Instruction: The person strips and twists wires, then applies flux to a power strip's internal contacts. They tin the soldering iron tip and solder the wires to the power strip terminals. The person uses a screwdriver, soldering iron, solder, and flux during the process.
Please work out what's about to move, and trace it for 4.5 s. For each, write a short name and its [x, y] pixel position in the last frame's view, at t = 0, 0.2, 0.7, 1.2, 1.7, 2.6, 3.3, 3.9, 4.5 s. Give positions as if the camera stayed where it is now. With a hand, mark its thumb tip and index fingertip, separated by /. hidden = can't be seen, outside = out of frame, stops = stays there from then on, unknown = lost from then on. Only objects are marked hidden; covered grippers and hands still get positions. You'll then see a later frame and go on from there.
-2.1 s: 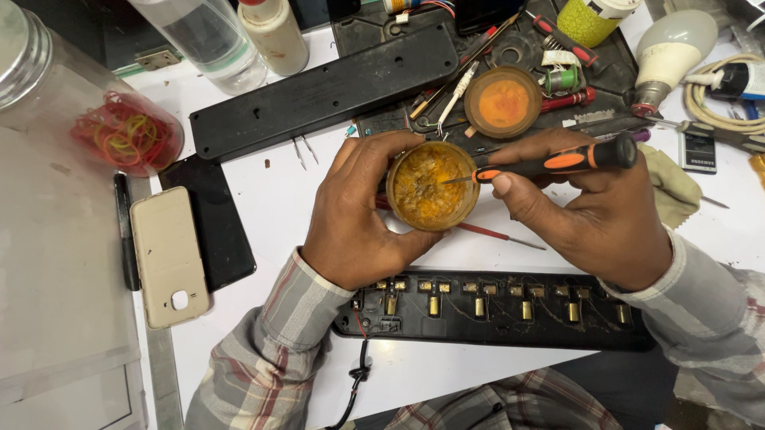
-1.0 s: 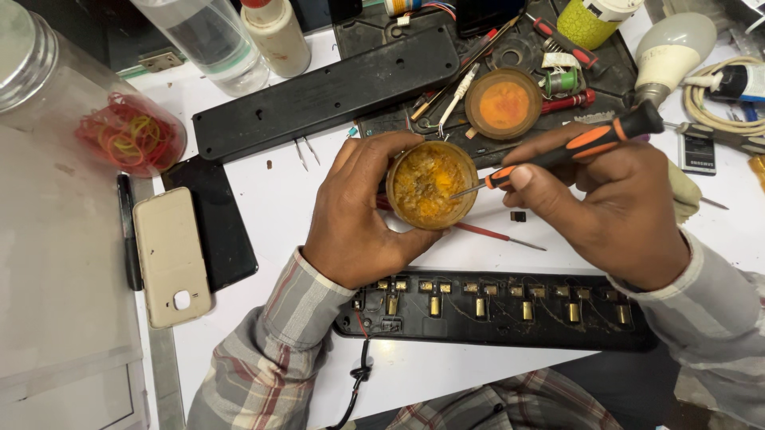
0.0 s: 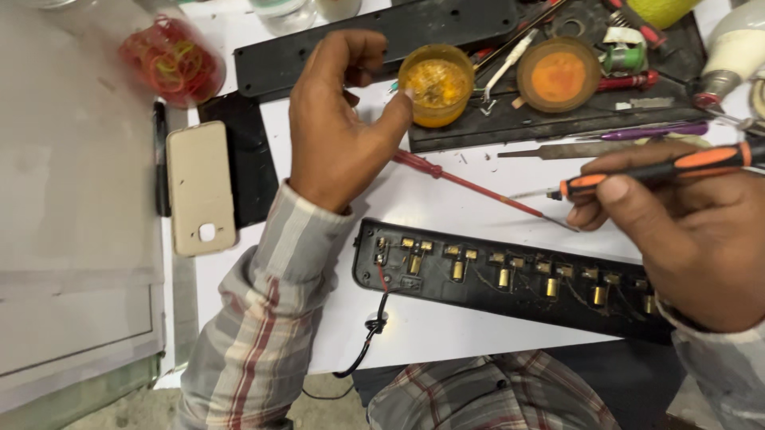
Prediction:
black and orange screwdriver: [651, 174] [624, 205] [549, 200] [515, 202] [513, 205] [521, 215] stops
left hand: [400, 99]/[380, 49] [376, 185]/[365, 158] [420, 312]/[400, 273] [429, 292]/[414, 270] stops
right hand: [611, 181]/[596, 171] [588, 216]/[571, 200] [526, 219]/[519, 198] [499, 220]/[490, 204] [498, 225]/[486, 210] [509, 234]/[488, 218] [509, 232]/[487, 213] [510, 232]/[487, 214] [505, 236]/[481, 216]

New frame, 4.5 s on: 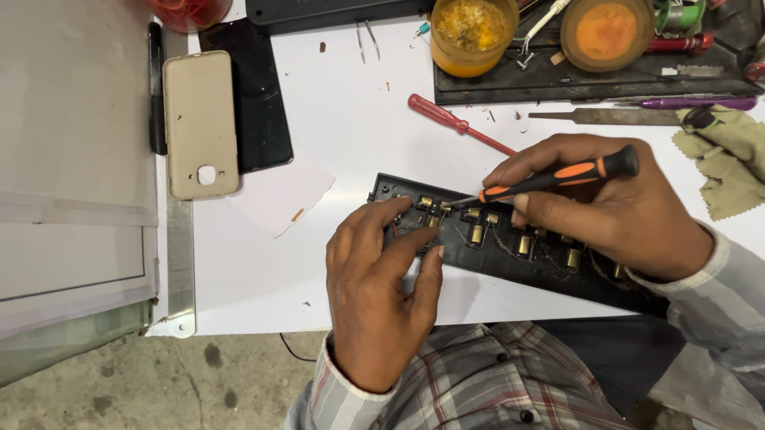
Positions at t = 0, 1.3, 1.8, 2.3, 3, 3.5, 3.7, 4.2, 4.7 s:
black and orange screwdriver: [545, 182] [541, 92] [549, 88] stops
long black power strip cover: [341, 8] [341, 8] [341, 8] [341, 8] [341, 8] [341, 8] [341, 8] outside outside
left hand: [435, 255]/[429, 234] [362, 262]/[336, 228] [304, 244]/[286, 223] [281, 248]/[265, 240] [289, 246]/[275, 236] [307, 239]/[297, 228] [312, 239]/[303, 227] [315, 236]/[308, 223] [319, 235]/[312, 222]
right hand: [526, 203]/[502, 180] [558, 108]/[562, 67] outside outside [756, 135]/[754, 161] [604, 10]/outside [549, 8]/outside outside outside

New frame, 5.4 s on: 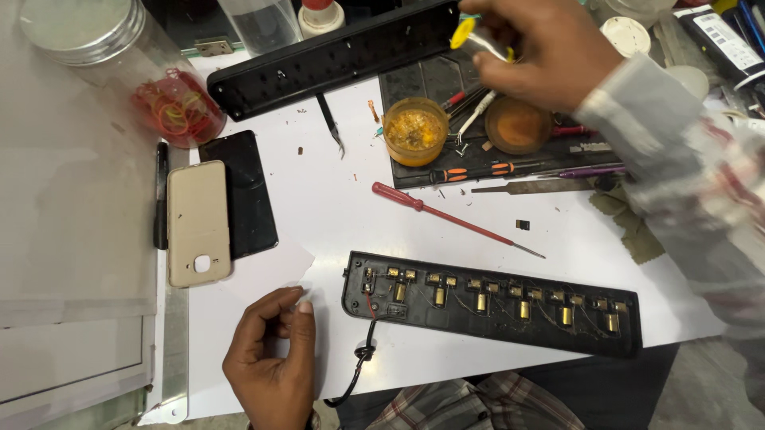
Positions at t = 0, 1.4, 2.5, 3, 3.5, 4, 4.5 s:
yellow spool of solder wire: [482, 42] [511, 281] [481, 328] [434, 307] [319, 193] [314, 216] [558, 279]
left hand: [306, 305]/[296, 293] [501, 290]/[509, 260] [500, 345]/[479, 306] [452, 324]/[435, 284] [324, 200]/[311, 165] [315, 241]/[303, 205] [545, 285]/[564, 259]
right hand: [481, 71]/[472, 23] [523, 314]/[522, 249] [534, 334]/[531, 319] [516, 307]/[500, 283] [645, 229]/[649, 217] [661, 262]/[664, 255] outside

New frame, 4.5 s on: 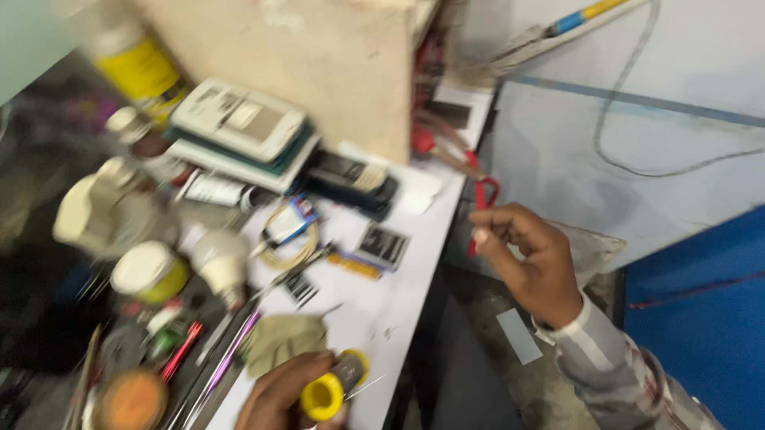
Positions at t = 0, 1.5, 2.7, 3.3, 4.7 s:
yellow spool of solder wire: [335, 385] [384, 366] outside outside outside
blue and yellow soldering iron: [550, 32] [661, 55] [370, 325] outside outside
left hand: [327, 408]/[316, 374] [393, 356]/[383, 325] outside outside outside
right hand: [480, 234]/[476, 218] [676, 32]/[651, 64] [403, 310]/[404, 289] [303, 400]/[297, 371] outside/[267, 423]

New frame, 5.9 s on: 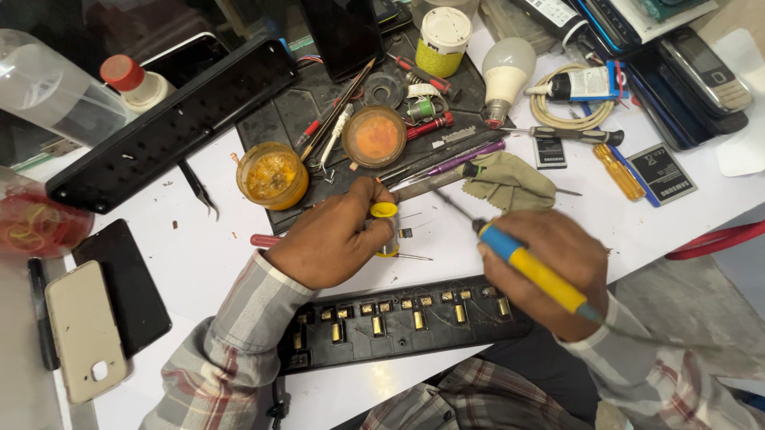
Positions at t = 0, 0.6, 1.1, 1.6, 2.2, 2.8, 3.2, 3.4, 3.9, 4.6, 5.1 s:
yellow spool of solder wire: [385, 228] [383, 227] [336, 316] [354, 322] [355, 326] [354, 328] [352, 328] [352, 327] [351, 328] [352, 327] [282, 339]
blue and yellow soldering iron: [504, 246] [557, 208] [566, 225] [569, 244] [567, 250] [565, 253] [567, 254] [565, 258] [567, 260] [569, 265] [579, 250]
left hand: [389, 223]/[381, 205] [387, 223]/[381, 206] [342, 328]/[328, 289] [360, 343]/[349, 297] [363, 344]/[352, 299] [361, 345]/[353, 302] [360, 346]/[351, 304] [360, 346]/[352, 304] [361, 348]/[352, 306] [361, 345]/[350, 304] [280, 358]/[264, 314]
right hand: [479, 261]/[483, 249] [538, 212]/[539, 197] [602, 213]/[562, 220] [600, 237]/[566, 242] [595, 245]/[564, 252] [590, 251]/[559, 249] [592, 252]/[562, 250] [590, 258]/[562, 253] [594, 261]/[566, 254] [593, 271]/[570, 259] [613, 258]/[581, 253]

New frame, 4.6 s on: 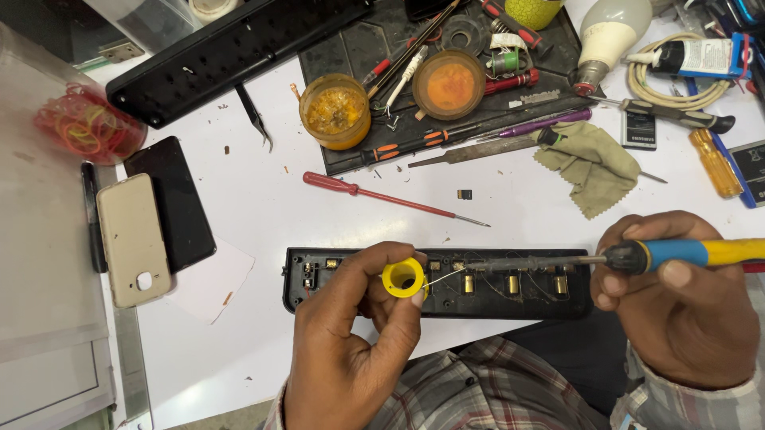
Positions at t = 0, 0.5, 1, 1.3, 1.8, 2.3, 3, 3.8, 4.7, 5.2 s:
yellow spool of solder wire: [406, 279] [335, 279] [290, 307] [283, 299] [269, 306] [278, 316] [360, 292] [364, 293] [402, 223] [406, 215]
blue and yellow soldering iron: [641, 256] [652, 242] [657, 241] [659, 240] [665, 238] [667, 243] [597, 258] [592, 257] [615, 213] [605, 212]
left hand: [414, 298]/[406, 256] [331, 297]/[319, 251] [282, 311]/[275, 272] [285, 308]/[272, 272] [274, 314]/[263, 282] [292, 319]/[275, 285] [380, 307]/[364, 273] [382, 308]/[367, 273] [421, 243]/[407, 206] [425, 236]/[413, 202]
right hand: [669, 265]/[642, 250] [695, 256]/[652, 246] [703, 253]/[658, 247] [690, 249]/[655, 249] [685, 274]/[654, 257] [663, 274]/[656, 262] [626, 257]/[597, 260] [622, 257]/[592, 257] [651, 210]/[610, 223] [638, 207]/[599, 216]

